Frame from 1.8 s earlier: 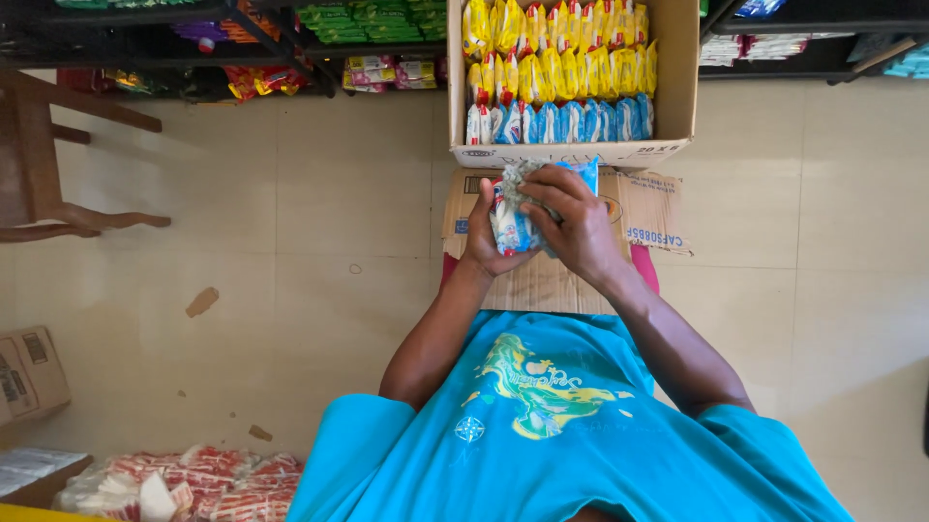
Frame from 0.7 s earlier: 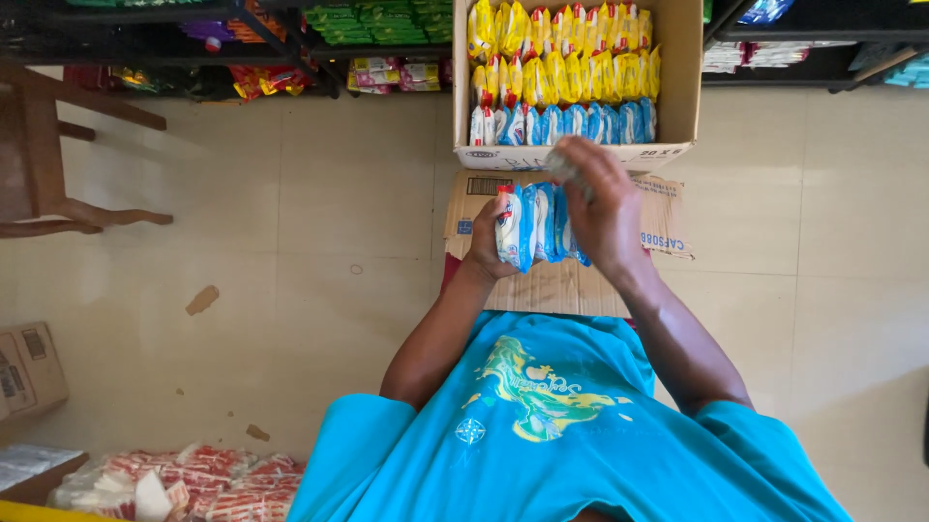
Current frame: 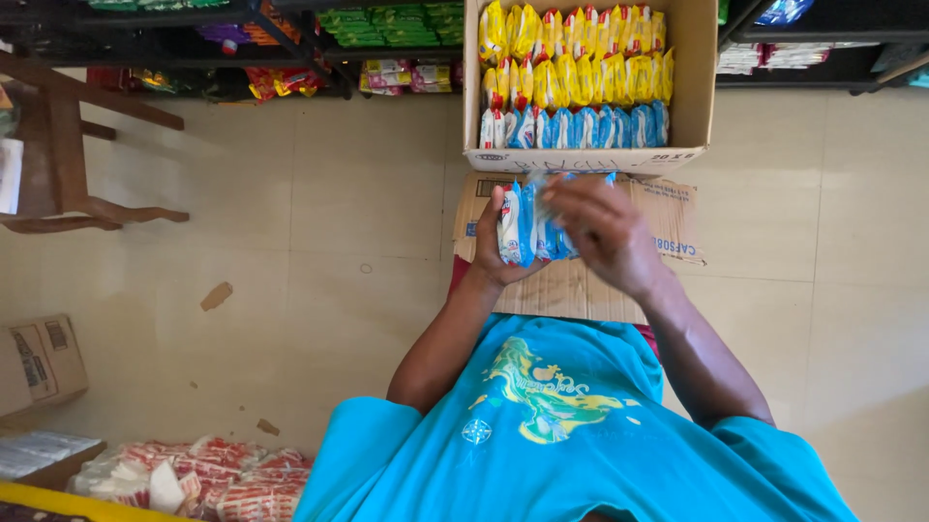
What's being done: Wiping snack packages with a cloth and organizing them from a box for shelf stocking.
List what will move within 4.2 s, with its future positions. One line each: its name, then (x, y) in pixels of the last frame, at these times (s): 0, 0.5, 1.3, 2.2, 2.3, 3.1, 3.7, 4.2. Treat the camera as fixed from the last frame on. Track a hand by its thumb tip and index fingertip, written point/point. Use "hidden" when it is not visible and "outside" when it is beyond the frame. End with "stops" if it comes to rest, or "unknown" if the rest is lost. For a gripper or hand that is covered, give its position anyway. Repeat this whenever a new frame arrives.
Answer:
bunch of blue and white snack packets: (546, 220) (547, 226) (558, 216) (571, 214) (564, 216) (549, 214) (542, 214) (541, 187)
gray patterned cloth: (553, 196) (561, 203) (549, 253) (545, 255) (546, 260) (590, 184) (575, 203) hidden
left hand: (490, 183)/(534, 198) (486, 186)/(539, 191) (492, 178)/(542, 199) (515, 175)/(554, 196) (509, 173)/(550, 195) (492, 169)/(544, 174) (482, 175)/(543, 173) (469, 174)/(520, 162)
right hand: (556, 225)/(545, 212) (568, 224)/(548, 224) (542, 251)/(531, 238) (532, 250)/(526, 244) (532, 261)/(527, 256) (574, 190)/(573, 183) (562, 206)/(560, 202) (531, 235)/(529, 224)

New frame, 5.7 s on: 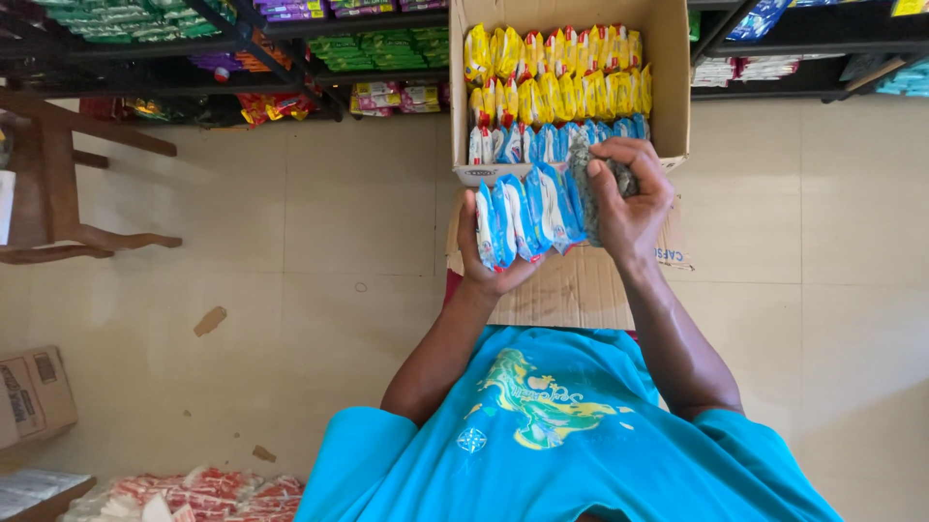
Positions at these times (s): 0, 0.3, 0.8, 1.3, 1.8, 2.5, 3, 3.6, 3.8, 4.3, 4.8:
bunch of blue and white snack packets: (530, 215) (524, 214) (527, 217) (521, 213) (511, 210) (507, 210) (516, 218) (519, 226) (516, 221) (529, 228) (523, 213)
gray patterned cloth: (601, 180) (587, 209) (596, 189) (590, 184) (580, 208) (569, 221) (581, 194) (578, 196) (551, 208) (510, 207) (510, 217)
left hand: (457, 181)/(501, 193) (456, 185)/(512, 179) (455, 181)/(509, 181) (447, 168)/(495, 182) (438, 172)/(507, 166) (438, 170)/(502, 167) (448, 174)/(518, 164) (460, 175)/(504, 184) (450, 170)/(504, 183) (477, 185)/(518, 187) (464, 171)/(513, 173)
right hand: (591, 162)/(591, 156) (570, 197)/(571, 188) (573, 177)/(575, 166) (564, 173)/(569, 162) (557, 192)/(560, 181) (547, 208)/(550, 196) (556, 185)/(560, 173) (552, 186)/(553, 178) (534, 204)/(532, 199) (506, 219)/(501, 217) (499, 241)/(494, 208)

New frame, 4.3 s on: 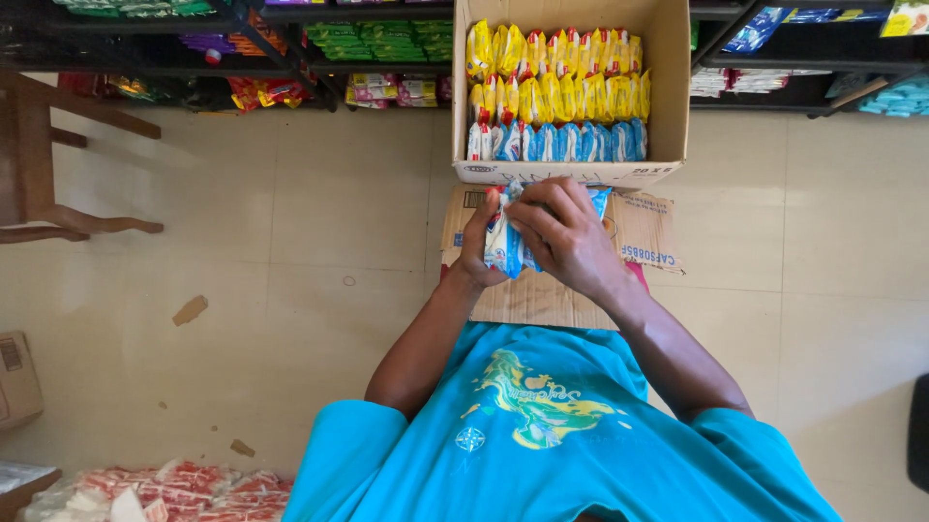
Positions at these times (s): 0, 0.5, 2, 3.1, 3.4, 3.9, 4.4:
bunch of blue and white snack packets: (534, 226) (530, 210) (510, 205) (519, 206) (502, 195) (521, 214) (518, 209)
gray patterned cloth: (518, 203) (518, 213) (547, 203) (587, 162) (551, 201) (594, 160) (588, 184)
left hand: (483, 180)/(525, 184) (472, 165)/(522, 169) (443, 175)/(514, 167) (446, 169)/(522, 150) (434, 167)/(501, 146) (450, 177)/(533, 154) (455, 165)/(516, 157)
right hand: (514, 215)/(509, 213) (506, 237)/(503, 203) (564, 217)/(544, 202) (585, 173)/(585, 143) (555, 213)/(545, 187) (596, 166)/(606, 127) (585, 193)/(592, 149)

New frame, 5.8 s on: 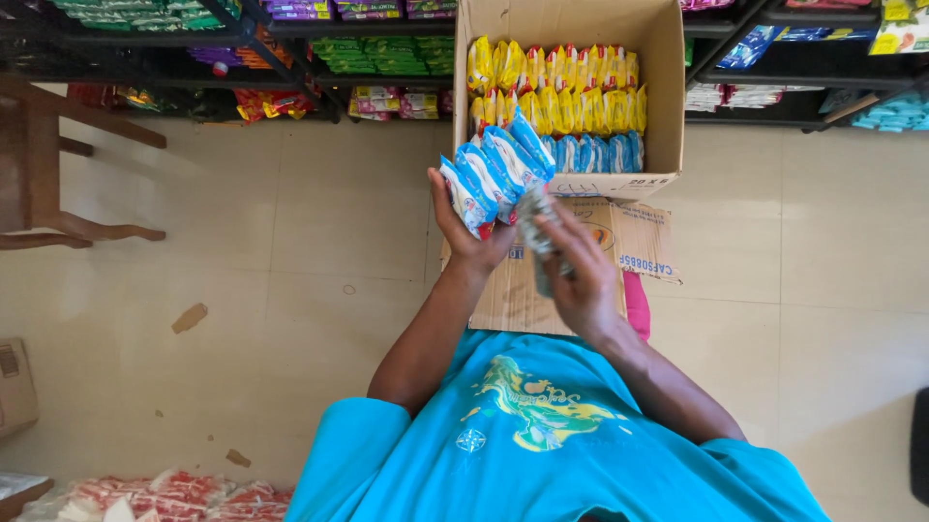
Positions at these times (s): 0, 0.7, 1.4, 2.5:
bunch of blue and white snack packets: (498, 174) (533, 215) (566, 191) (595, 158)
gray patterned cloth: (540, 232) (597, 206) (638, 215) (667, 193)
left hand: (425, 165)/(475, 146) (463, 164)/(509, 176) (476, 147)/(545, 155) (569, 230)/(520, 115)
right hand: (546, 249)/(535, 220) (580, 207)/(593, 164) (569, 234)/(633, 176) (605, 204)/(671, 156)

